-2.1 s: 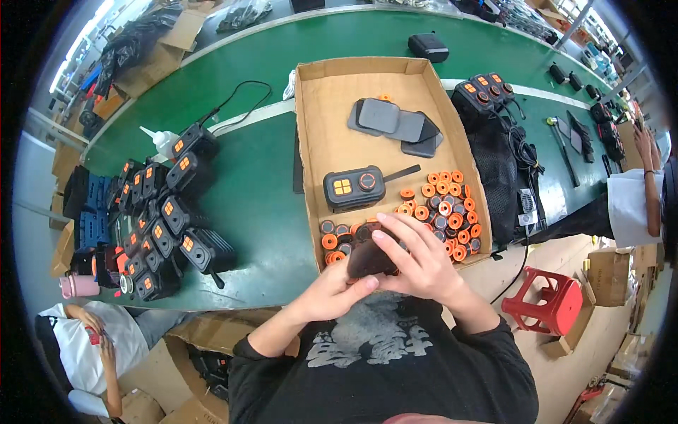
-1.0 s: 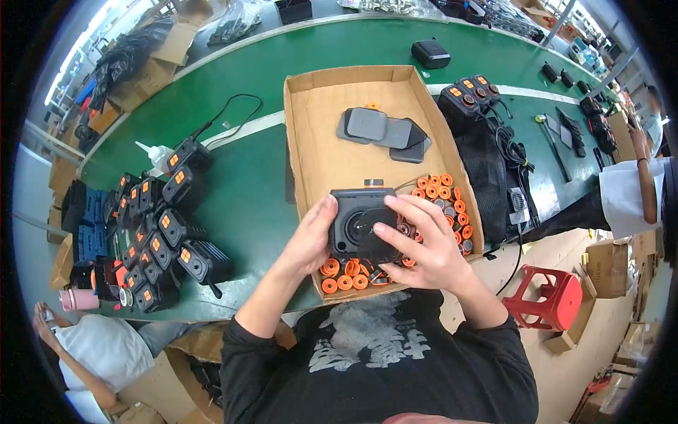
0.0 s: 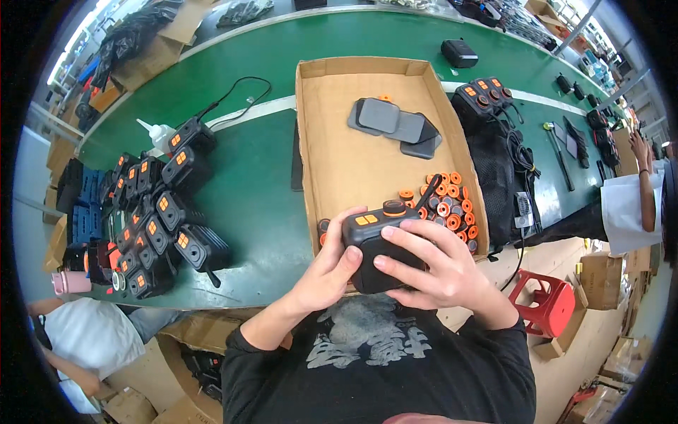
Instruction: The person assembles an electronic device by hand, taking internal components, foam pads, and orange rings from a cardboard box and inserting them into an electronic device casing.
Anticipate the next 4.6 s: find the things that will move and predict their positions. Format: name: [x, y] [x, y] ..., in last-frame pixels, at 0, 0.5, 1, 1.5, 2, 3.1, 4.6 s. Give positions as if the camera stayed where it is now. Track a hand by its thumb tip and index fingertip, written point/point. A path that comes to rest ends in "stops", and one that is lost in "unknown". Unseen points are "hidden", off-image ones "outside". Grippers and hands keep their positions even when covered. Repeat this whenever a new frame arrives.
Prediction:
black speaker with orange buttons: [383, 248] [386, 250] [396, 256] [392, 254] [399, 242] [403, 238] [391, 245]
square mesh speaker grille: [388, 262] [390, 263] [402, 260] [401, 264] [403, 239] [412, 252] [399, 266]
left hand: [357, 246]/[365, 209] [361, 249]/[363, 211] [362, 236]/[377, 221] [367, 244]/[366, 216] [370, 230]/[386, 214] [383, 275]/[374, 215] [379, 292]/[358, 219]
right hand: [396, 288]/[383, 261] [402, 287]/[387, 259] [398, 288]/[390, 249] [403, 285]/[388, 250] [403, 275]/[404, 212] [406, 281]/[442, 197] [368, 286]/[394, 254]

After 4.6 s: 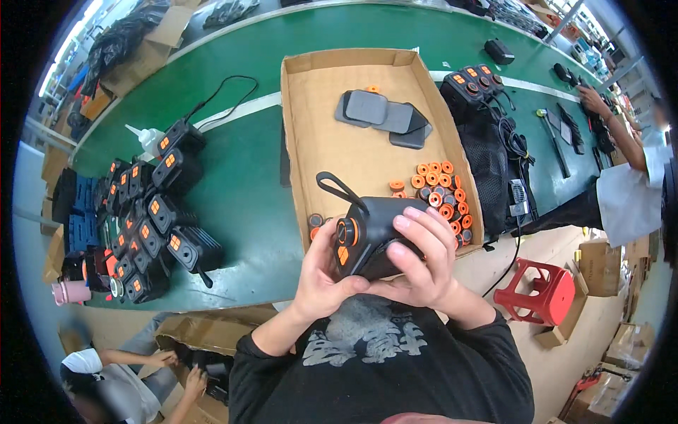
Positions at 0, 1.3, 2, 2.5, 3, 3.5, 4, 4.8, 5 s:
black speaker with orange buttons: [379, 237] [373, 236] [370, 243] [369, 243] [363, 249] [366, 250] [363, 252] stops
square mesh speaker grille: [390, 260] [383, 257] [373, 257] [373, 257] [367, 268] [373, 269] [371, 268] [372, 272] [372, 275]
left hand: [370, 286]/[347, 213] [364, 285]/[335, 218] [332, 260]/[341, 221] [333, 263]/[339, 219] [342, 256]/[346, 208] [338, 266]/[345, 211] [329, 270]/[342, 217] [339, 277]/[335, 216] [337, 277]/[332, 218]
right hand: [358, 281]/[382, 247] [362, 279]/[378, 238] [362, 293]/[396, 225] [368, 279]/[393, 223] [365, 282]/[382, 243] [368, 291]/[380, 246] [361, 297]/[385, 237] [394, 258]/[390, 211] [395, 260]/[392, 213]

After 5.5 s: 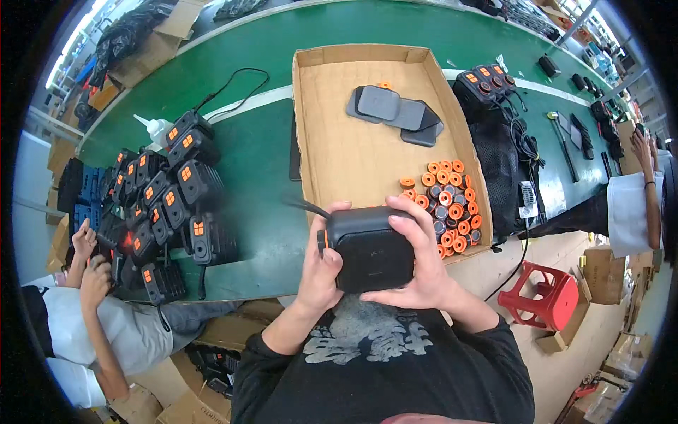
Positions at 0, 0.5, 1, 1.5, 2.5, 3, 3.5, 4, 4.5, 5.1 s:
black speaker with orange buttons: [369, 249] [370, 256] [374, 256] [371, 255] [378, 251] [379, 260] [376, 255] [373, 253] [370, 247] [352, 241]
square mesh speaker grille: [375, 262] [377, 268] [383, 269] [375, 268] [387, 264] [391, 271] [384, 265] [386, 266] [386, 254] [549, 140]
left hand: [334, 254]/[346, 205] [346, 266]/[346, 211] [358, 266]/[353, 212] [353, 259]/[352, 215] [372, 265]/[355, 206] [384, 286]/[362, 219] [376, 271]/[355, 212] [380, 277]/[356, 208] [365, 258]/[353, 206] [317, 243]/[323, 199]
right hand: [365, 294]/[391, 214] [369, 301]/[389, 227] [380, 306]/[404, 218] [368, 302]/[395, 228] [372, 296]/[399, 218] [383, 311]/[406, 230] [374, 302]/[402, 223] [375, 303]/[390, 223] [372, 289]/[357, 264] [523, 143]/[545, 124]

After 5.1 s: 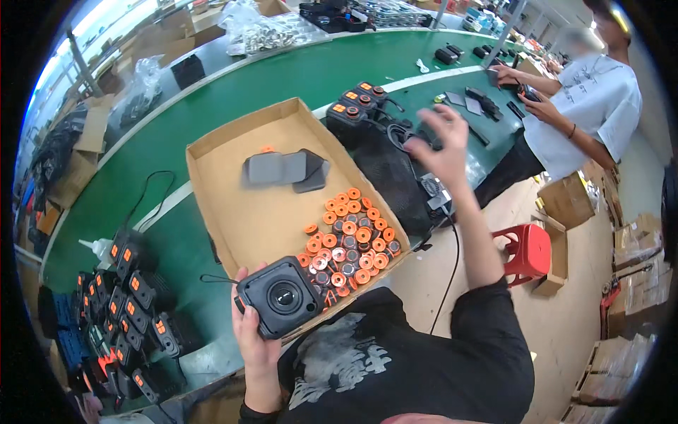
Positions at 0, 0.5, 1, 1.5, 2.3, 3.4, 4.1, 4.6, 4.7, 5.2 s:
black speaker with orange buttons: [280, 297] [274, 284] [267, 289] [281, 276] [271, 294] [287, 300] [286, 298] [286, 292] stops
square mesh speaker grille: [293, 167] [293, 167] [294, 156] [293, 233] [290, 296] [292, 306] [301, 314] [287, 300] stops
left hand: [249, 308]/[246, 270] [261, 311]/[240, 267] [246, 320]/[244, 279] [275, 308]/[256, 258] [234, 314]/[265, 262] [241, 305]/[278, 271] [266, 307]/[287, 270] [266, 306]/[268, 263] [267, 307]/[268, 263] [306, 325]/[266, 269]
right hand: [409, 145]/[424, 117] [345, 154]/[341, 140] [316, 151]/[313, 147] [323, 241]/[304, 201] [321, 317]/[295, 287] [334, 328]/[291, 293] [337, 328]/[288, 309] [312, 322]/[275, 292] stops

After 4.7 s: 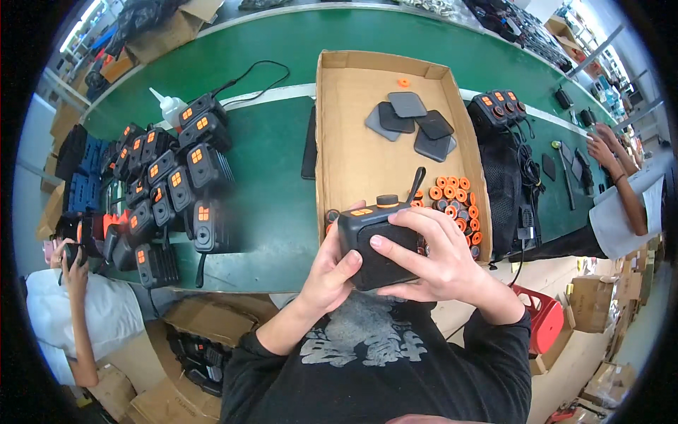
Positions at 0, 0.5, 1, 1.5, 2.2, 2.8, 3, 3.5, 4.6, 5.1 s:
black speaker with orange buttons: [379, 245] [381, 245] [370, 236] [392, 237] [390, 231] [390, 244] [381, 240] [392, 247] [384, 231] [399, 220]
square mesh speaker grille: [386, 255] [388, 252] [382, 254] [393, 253] [396, 245] [390, 268] [382, 262] [394, 271] [389, 249] [398, 235]
left hand: [358, 252]/[363, 205] [380, 287]/[362, 210] [377, 289]/[334, 206] [364, 269]/[360, 214] [370, 263]/[353, 217] [365, 265]/[362, 222] [351, 255]/[360, 222] [372, 282]/[346, 217] [363, 238]/[356, 190] [381, 259]/[351, 181]
right hand: [387, 286]/[376, 241] [390, 285]/[377, 242] [386, 281]/[424, 203] [406, 267]/[429, 200] [376, 261]/[398, 214] [384, 268]/[380, 254] [366, 272]/[362, 260] [411, 269]/[416, 207] [404, 265]/[402, 211] [414, 256]/[411, 208]

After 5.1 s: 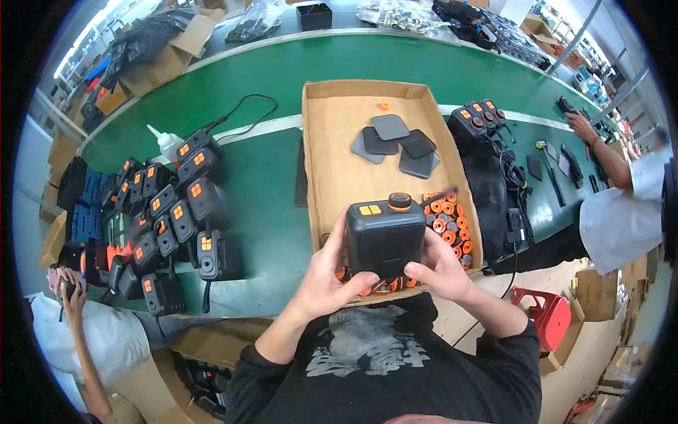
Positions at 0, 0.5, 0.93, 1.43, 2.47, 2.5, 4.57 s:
black speaker with orange buttons: [386, 237] [294, 210] [362, 46] [372, 70] [393, 82] stops
square mesh speaker grille: [386, 251] [295, 220] [362, 42] [372, 64] [394, 77] stops
black speaker with orange buttons: [218, 255] [218, 255] [218, 255] [218, 255] [258, 268] [259, 267] [369, 203]
left hand: [374, 275]/[340, 206] [352, 269]/[315, 203] [243, 321]/[263, 308] [232, 276]/[199, 264] [240, 279]/[253, 250] [242, 281]/[250, 249] [355, 194]/[363, 180]
right hand: [405, 269]/[398, 225] [373, 257]/[369, 222] [383, 50]/[388, 56] [385, 67]/[397, 66] [392, 221]/[383, 213] [393, 224]/[384, 216] [387, 207]/[376, 183]

